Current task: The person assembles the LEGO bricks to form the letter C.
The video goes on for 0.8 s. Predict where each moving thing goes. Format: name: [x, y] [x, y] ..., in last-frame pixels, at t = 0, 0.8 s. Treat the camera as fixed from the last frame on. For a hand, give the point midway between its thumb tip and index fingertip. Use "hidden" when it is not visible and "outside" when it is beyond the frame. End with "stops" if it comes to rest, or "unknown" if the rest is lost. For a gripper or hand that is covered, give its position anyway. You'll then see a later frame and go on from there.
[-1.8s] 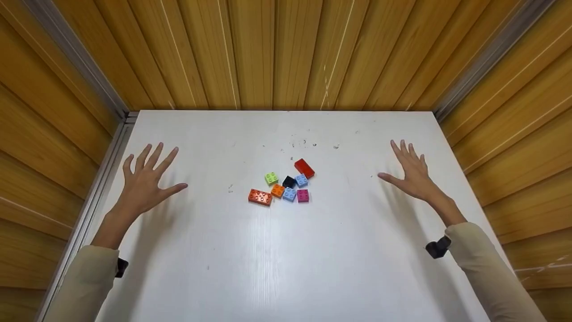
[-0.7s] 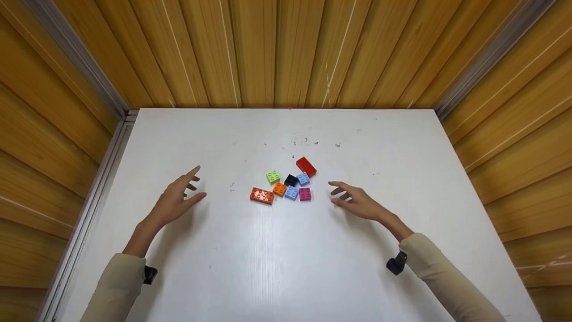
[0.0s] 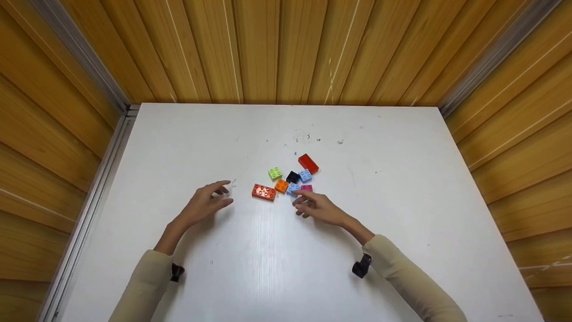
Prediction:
left hand: [236, 194] [259, 192]
right hand: [298, 203] [279, 198]

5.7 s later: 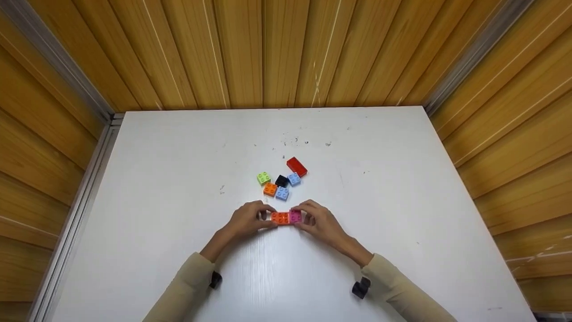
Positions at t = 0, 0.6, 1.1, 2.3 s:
left hand: [281, 222] [274, 200] [274, 197] [268, 199]

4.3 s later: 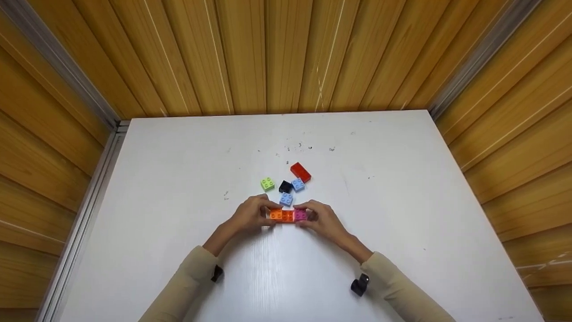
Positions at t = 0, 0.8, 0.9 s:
left hand: [285, 218] [278, 200] [273, 192]

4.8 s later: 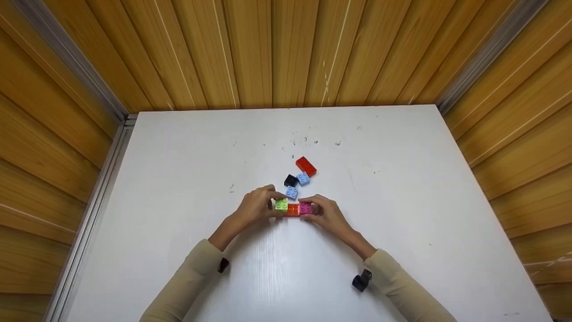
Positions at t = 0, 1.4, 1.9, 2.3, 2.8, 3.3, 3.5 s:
light blue square LEGO brick: [291, 192] [291, 192] [291, 192] [286, 195] [256, 191] stops
left hand: [290, 209] [293, 206] [295, 196] [290, 198] [261, 195] stops

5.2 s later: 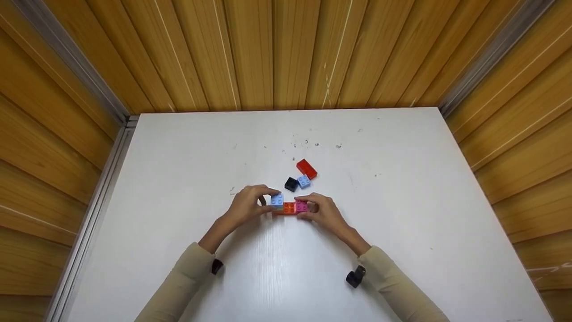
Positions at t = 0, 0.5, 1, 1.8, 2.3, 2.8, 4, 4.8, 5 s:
light blue square LEGO brick: [303, 182] [303, 182] [303, 182] [303, 182] [305, 181] [282, 172] [256, 186] [271, 189] [274, 193]
left hand: [283, 204] [285, 206] [287, 209] [290, 179] [305, 186] [285, 174] [265, 187] [279, 192] [281, 196]

